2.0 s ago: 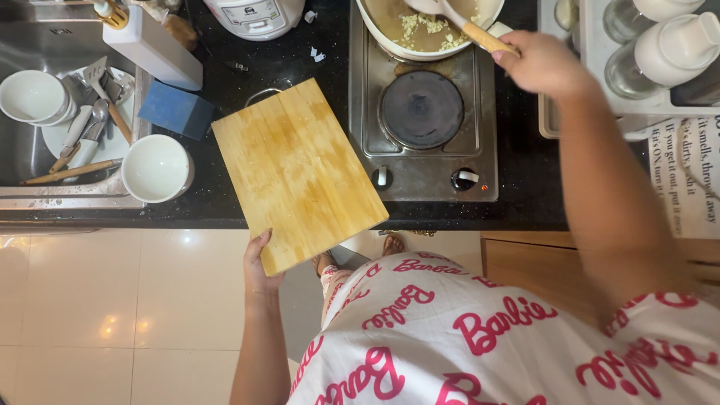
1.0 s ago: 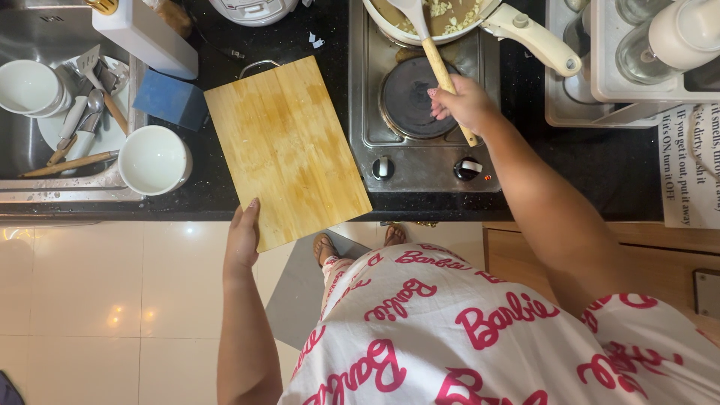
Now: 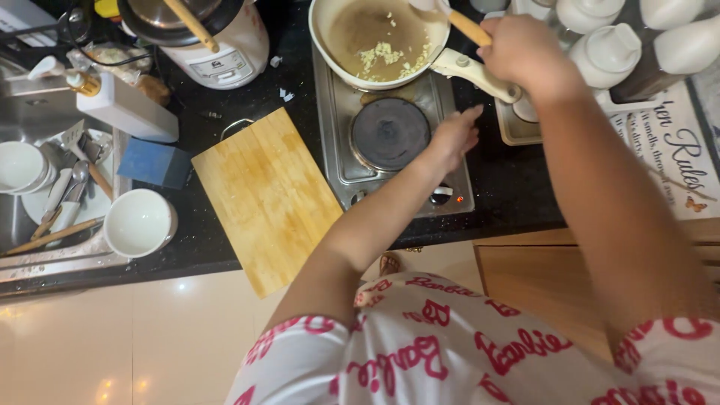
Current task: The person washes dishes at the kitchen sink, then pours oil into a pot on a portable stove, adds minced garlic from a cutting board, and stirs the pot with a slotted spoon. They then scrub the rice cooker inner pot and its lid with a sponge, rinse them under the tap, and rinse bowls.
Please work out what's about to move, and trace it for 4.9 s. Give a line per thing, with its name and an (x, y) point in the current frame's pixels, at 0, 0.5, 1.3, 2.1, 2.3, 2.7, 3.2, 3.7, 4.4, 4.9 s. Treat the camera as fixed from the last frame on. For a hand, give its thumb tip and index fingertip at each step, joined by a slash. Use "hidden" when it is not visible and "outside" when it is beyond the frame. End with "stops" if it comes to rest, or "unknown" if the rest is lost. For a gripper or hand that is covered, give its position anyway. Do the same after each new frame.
slotted spoon with wooden handle: (459, 20) (479, 25) (460, 40) (444, 49) (433, 66) (403, 27) (376, 21) (410, 24) (408, 65) (393, 35)
cream saucepan with long handle: (379, 34) (390, 26) (386, 27) (371, 31) (366, 30) (366, 29) (359, 22) (358, 30) stops
left hand: (478, 109)/(470, 112) (495, 75)/(493, 80) (376, 122)/(375, 123) (330, 121)/(333, 117) (323, 121)/(323, 116) (320, 129)/(308, 106) (316, 122)/(304, 100) (315, 119)/(302, 97) (320, 119)/(307, 93) (317, 117)/(304, 90)
right hand: (481, 51)/(484, 31) (499, 59)/(500, 36) (485, 75)/(486, 50) (477, 80)/(472, 55) (472, 92)/(463, 72) (430, 53)/(423, 36) (411, 45)/(402, 23) (442, 41)/(433, 23) (457, 66)/(442, 58) (423, 56)/(417, 44)

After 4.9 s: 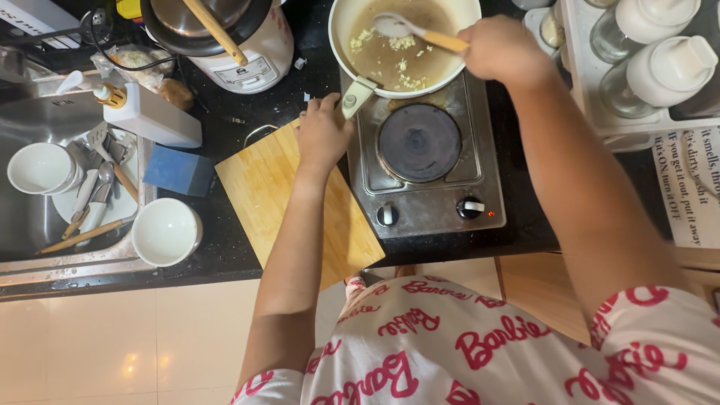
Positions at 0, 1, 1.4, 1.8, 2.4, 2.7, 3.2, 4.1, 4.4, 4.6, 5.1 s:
slotted spoon with wooden handle: (432, 37) (458, 33) (468, 50) (462, 38) (436, 48) (412, 33) (468, 45) (446, 75) (332, 174) (325, 176) (328, 169)
left hand: (350, 123)/(337, 96) (366, 118)/(353, 92) (381, 119)/(372, 93) (382, 121)/(373, 96) (381, 121)/(371, 96) (380, 121)/(373, 98) (380, 121)/(373, 97) (354, 155)/(341, 131) (211, 212)/(189, 197) (136, 257)/(110, 247) (110, 227)/(105, 215)
right hand: (464, 60)/(457, 47) (498, 48)/(486, 33) (521, 71)/(506, 57) (494, 57)/(486, 41) (475, 52)/(466, 34) (458, 47)/(444, 27) (521, 59)/(507, 42) (460, 134)/(465, 109) (365, 216)/(351, 189) (346, 218)/(328, 193) (209, 173)/(201, 147)

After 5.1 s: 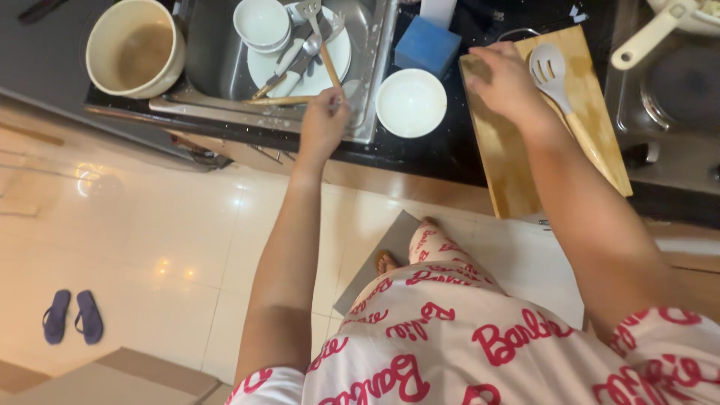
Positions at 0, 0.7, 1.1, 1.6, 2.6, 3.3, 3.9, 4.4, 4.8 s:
small white bowl: (411, 102) (411, 102) (385, 123) (301, 34) (313, 13) outside outside outside outside
blue sponge: (426, 46) (425, 37) (384, 75) (309, 12) outside outside outside outside (256, 10)
grey ladle with wooden handle: (306, 100) (297, 93) (221, 74) stops
left hand: (347, 104)/(341, 91) (392, 83)/(388, 82) (389, 102)/(399, 94) (302, 51)/(321, 32) (321, 43)/(325, 7) (287, 32)/outside (282, 18)/(313, 26) (278, 8)/(290, 3) (274, 8)/(290, 1)
right hand: (470, 82)/(476, 51) (441, 58)/(455, 38) (382, 108)/(387, 57) (323, 10)/(312, 4) (326, 15)/outside outside outside (255, 1)/outside (264, 3)/outside

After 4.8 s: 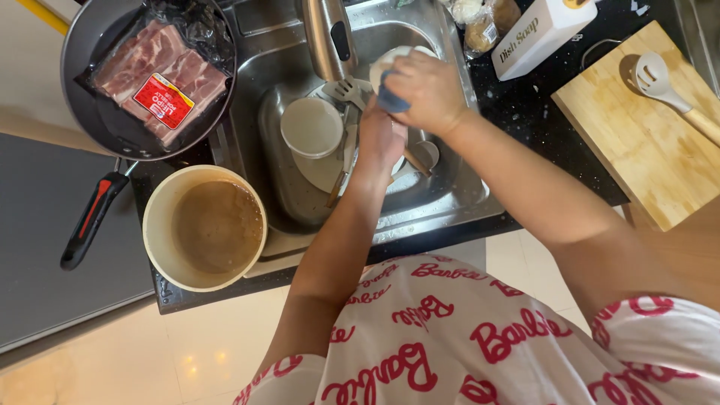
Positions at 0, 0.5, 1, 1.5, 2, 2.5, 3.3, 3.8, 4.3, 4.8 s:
small white bowl: (396, 70) (393, 120) (381, 133) (409, 100) (425, 104) (418, 81) (378, 101) (353, 100) (315, 102) (313, 104)
blue sponge: (391, 94) (438, 91) (407, 119) (480, 76) (417, 60) (434, 36) (483, 99) (495, 96) stops
left hand: (386, 84)/(395, 70) (351, 95)/(371, 95) (361, 99)/(380, 104) (394, 129)/(387, 97) (421, 125)/(405, 87) (413, 114)/(393, 65) (365, 130)/(355, 93) (338, 127)/(334, 109) (260, 177)/(240, 163) (184, 272)/(159, 280)
right hand: (396, 85)/(397, 64) (431, 81)/(427, 82) (403, 147)/(395, 119) (487, 92)/(468, 74) (407, 82)/(401, 65) (436, 63)/(430, 25) (469, 127)/(479, 64) (355, 51)/(355, 23) (343, 97)/(343, 90) (333, 100)/(341, 87)

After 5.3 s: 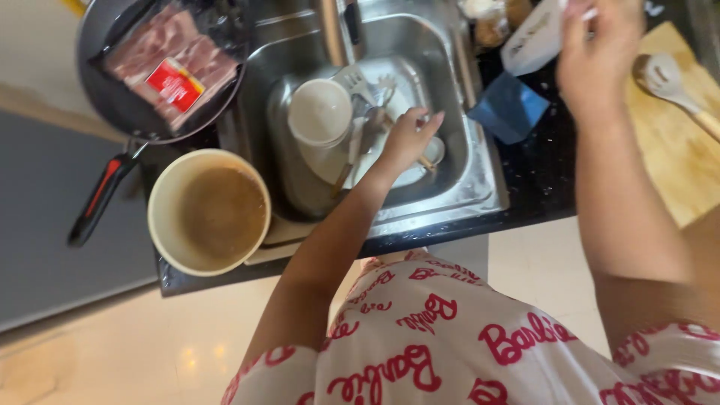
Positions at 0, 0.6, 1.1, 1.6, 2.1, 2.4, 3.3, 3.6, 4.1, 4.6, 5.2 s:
blue sponge: (509, 108) (571, 45) (641, 1) (627, 4) outside outside outside outside (513, 20) (365, 117) (279, 141)
cream rice cooker inner pot: (209, 211) (209, 211) (209, 211) (209, 211) (209, 211) (209, 211) (209, 211) (209, 211) (209, 211) (209, 211) (238, 183)
left hand: (441, 120)/(425, 115) (533, 51)/(511, 51) outside outside (526, 5)/outside outside outside outside (454, 52)/(448, 32) (327, 123)/(334, 105) (219, 229)/(216, 225)
right hand: (546, 39)/(537, 28) outside outside outside outside outside outside outside (488, 112)/(484, 32) (415, 77)/(376, 84) (331, 111)/(296, 121)

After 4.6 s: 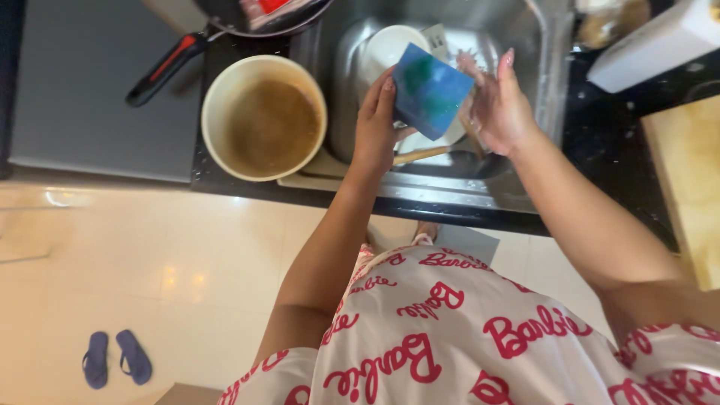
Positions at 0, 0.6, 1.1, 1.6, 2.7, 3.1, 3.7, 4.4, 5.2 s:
blue sponge: (431, 90) (369, 78) (429, 115) (519, 118) (450, 119) (456, 88) (441, 66) (459, 77) (455, 68)
cream rice cooker inner pot: (264, 118) (281, 115) (296, 112) (392, 83) (511, 121) (495, 127) (476, 119) (456, 101) (445, 97)
left hand: (389, 85)/(401, 70) (244, 151)/(242, 148) (254, 154)/(238, 95) (325, 118)/(358, 73) (455, 150)/(445, 98) (433, 151)/(429, 100) (413, 141)/(411, 86) (407, 130)/(391, 73) (397, 130)/(386, 79)
right hand: (496, 68)/(451, 63) (400, 73)/(360, 71) (460, 123)/(433, 105) (545, 133)/(522, 103) (461, 132)/(462, 103) (448, 96)/(459, 85) (434, 83)/(443, 60) (447, 96)/(458, 83) (459, 79)/(452, 75)

